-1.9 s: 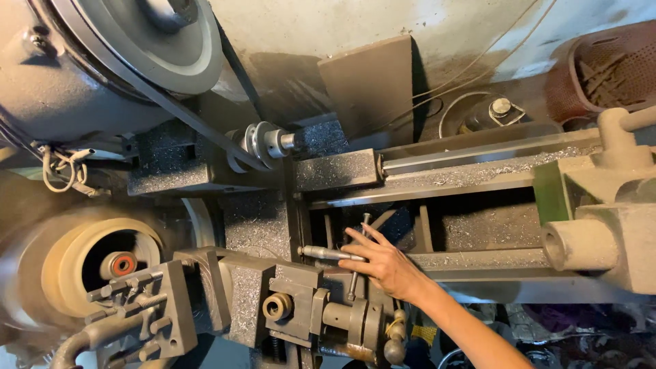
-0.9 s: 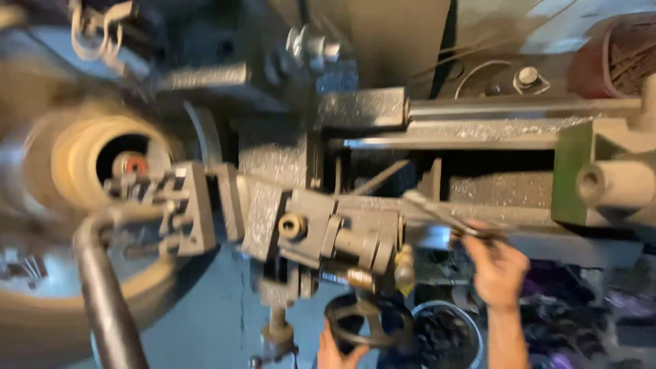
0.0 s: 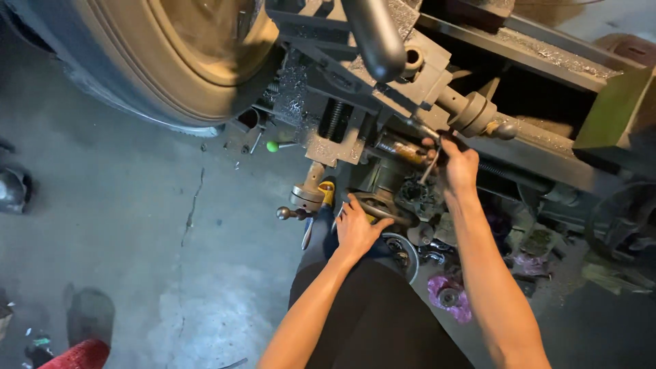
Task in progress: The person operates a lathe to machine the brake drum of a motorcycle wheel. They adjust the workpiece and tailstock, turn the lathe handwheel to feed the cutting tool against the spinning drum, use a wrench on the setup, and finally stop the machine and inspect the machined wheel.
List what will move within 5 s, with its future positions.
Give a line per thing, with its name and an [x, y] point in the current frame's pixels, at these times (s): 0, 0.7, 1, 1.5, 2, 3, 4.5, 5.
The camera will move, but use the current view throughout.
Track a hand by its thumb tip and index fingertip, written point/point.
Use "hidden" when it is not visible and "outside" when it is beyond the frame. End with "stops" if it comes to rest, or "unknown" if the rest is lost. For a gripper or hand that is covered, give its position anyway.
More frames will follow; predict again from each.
right hand: [445, 137]/[437, 137] [444, 118]/[436, 121] [447, 119]/[440, 116] [442, 113]/[434, 115] [448, 119]/[442, 116] [447, 119]/[441, 118] [452, 119]/[446, 118] [443, 113]/[434, 113]

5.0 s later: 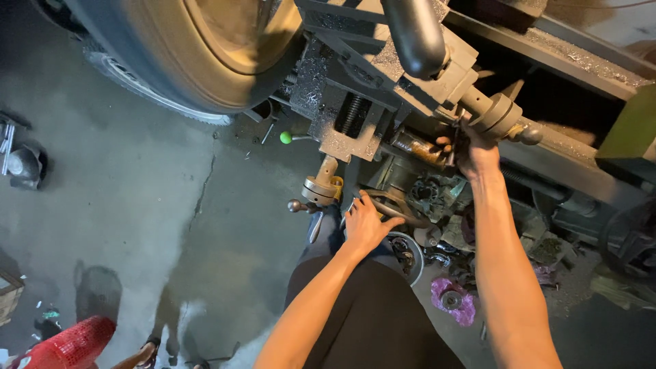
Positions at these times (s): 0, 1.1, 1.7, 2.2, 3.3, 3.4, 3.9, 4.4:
steel T-handle socket wrench: [457, 133] [457, 134] [455, 132] [481, 152] [450, 135] [450, 136] [450, 139] [438, 185]
rusty metal cylinder: [420, 148] [420, 148] [420, 148] [426, 156] [372, 238] [373, 239] [369, 238] [372, 228]
left hand: [402, 221]/[359, 190] [401, 221]/[359, 190] [402, 222]/[359, 190] [419, 158]/[425, 145] [383, 240]/[372, 242] [383, 240]/[372, 242] [380, 239]/[369, 241] [382, 232]/[376, 225]
right hand: [466, 116]/[456, 116] [468, 122]/[458, 116] [465, 116]/[453, 120] [484, 137]/[470, 130] [461, 123]/[450, 118] [461, 121]/[448, 120] [465, 123]/[454, 126] [465, 191]/[449, 188]

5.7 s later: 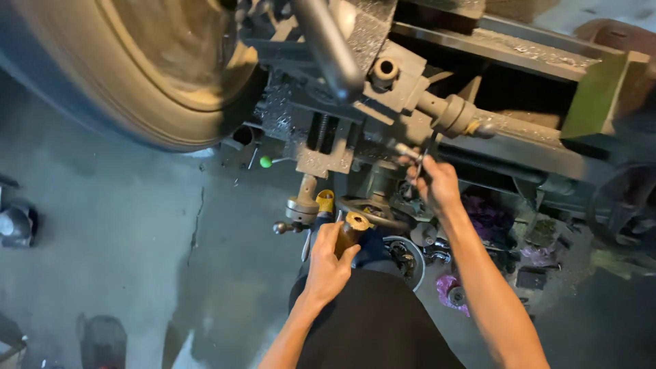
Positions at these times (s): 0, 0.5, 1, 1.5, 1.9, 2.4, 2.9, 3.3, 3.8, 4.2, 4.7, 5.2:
steel T-handle socket wrench: [418, 157] [422, 137] [423, 133] [423, 128] [429, 131] [408, 153] [398, 149] [377, 123] [383, 126] [387, 129] [396, 160] [385, 160]
rusty metal cylinder: [350, 235] [345, 243] [346, 241] [345, 241] [345, 242] [352, 243] [346, 244] [328, 253] [324, 255] [328, 251] [351, 241] [347, 239]
left hand: [356, 247]/[345, 223] [350, 258]/[338, 233] [351, 256]/[340, 232] [349, 255]/[337, 231] [349, 257]/[339, 234] [355, 259]/[344, 235] [350, 260]/[338, 237] [332, 267]/[319, 244] [323, 267]/[312, 244] [333, 266]/[322, 243] [359, 258]/[348, 236] [356, 255]/[342, 233]
right hand: [426, 157]/[411, 152] [432, 123]/[420, 117] [430, 113]/[418, 118] [431, 115]/[424, 115] [436, 122]/[429, 123] [424, 147]/[414, 150] [403, 145]/[414, 139] [371, 121]/[378, 102] [368, 118]/[373, 98] [369, 141]/[381, 128] [419, 180]/[430, 166] [397, 156]/[401, 144]

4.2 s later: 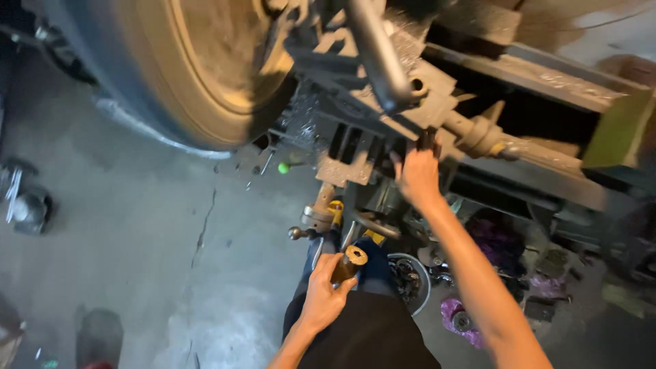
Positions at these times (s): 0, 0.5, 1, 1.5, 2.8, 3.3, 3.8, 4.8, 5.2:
steel T-handle socket wrench: [415, 149] [425, 180] [414, 179] [400, 153] [427, 181] [430, 180] [497, 275] [455, 102] [436, 109]
rusty metal cylinder: [348, 264] [370, 254] [365, 252] [352, 272] [384, 222] [378, 218] [401, 177] [379, 204] [368, 226]
left hand: [355, 280]/[346, 255] [382, 274]/[372, 251] [378, 270]/[366, 248] [358, 288]/[347, 264] [400, 240]/[395, 214] [396, 236]/[394, 210] [407, 183]/[422, 168] [388, 210]/[400, 182] [378, 212]/[384, 201]
right hand: [397, 158]/[410, 147] [446, 202]/[458, 189] [426, 176]/[432, 165] [397, 142]/[401, 126] [454, 204]/[466, 201] [437, 190]/[442, 181] [494, 276]/[491, 273] [472, 103]/[458, 99] [452, 108]/[438, 106]

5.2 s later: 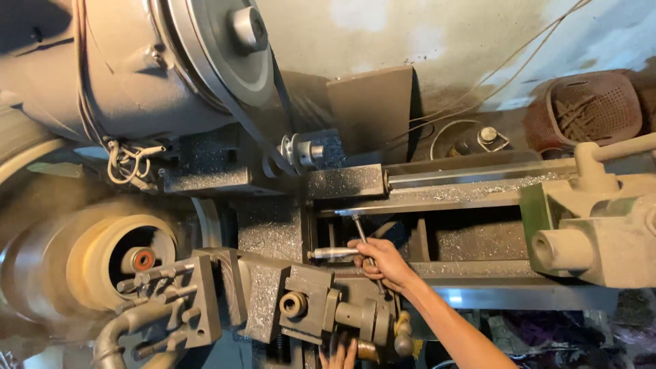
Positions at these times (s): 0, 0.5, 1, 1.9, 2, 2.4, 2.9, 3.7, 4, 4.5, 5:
steel T-handle socket wrench: [348, 251] [342, 253] [333, 253] [460, 353] outside hidden hidden hidden hidden hidden hidden
rusty metal cylinder: [361, 350] [362, 356] [363, 354] [362, 326] [364, 326] [351, 317] stops
left hand: [354, 348]/[353, 336] [358, 349]/[355, 339] [356, 347]/[354, 340] [356, 361]/[354, 327] [353, 367]/[353, 331] outside outside outside [368, 359]/[375, 359] [361, 359]/[368, 356] [359, 356]/[366, 352]
right hand: [361, 247]/[350, 246] [352, 254]/[347, 255] [348, 256]/[345, 255] outside/[457, 366] outside [360, 343]/[357, 330] [352, 328]/[350, 316] outside/[406, 362] outside/[403, 368] outside outside

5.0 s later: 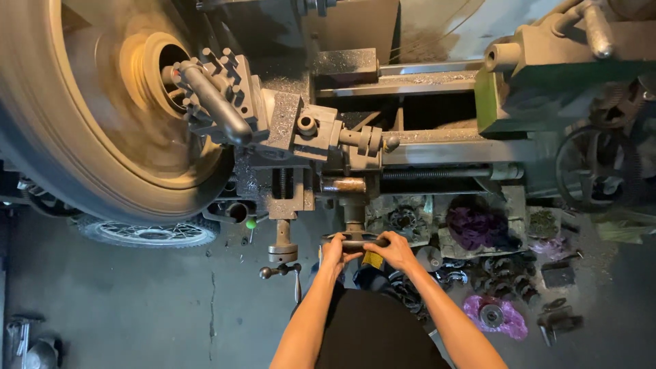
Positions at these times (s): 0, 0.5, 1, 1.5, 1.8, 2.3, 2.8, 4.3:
left hand: [343, 234]/[347, 238] [350, 233]/[359, 239] [356, 233]/[360, 237] [353, 233]/[357, 238] [350, 234]/[354, 239] [348, 235]/[353, 239] [345, 236]/[352, 239] [353, 231]/[358, 236]
right hand: [366, 247]/[380, 242] [361, 246]/[377, 241] [358, 246]/[375, 241] [354, 246]/[374, 240] [351, 247]/[372, 239] [361, 248]/[374, 239] [371, 250]/[376, 245] [358, 248]/[373, 242]

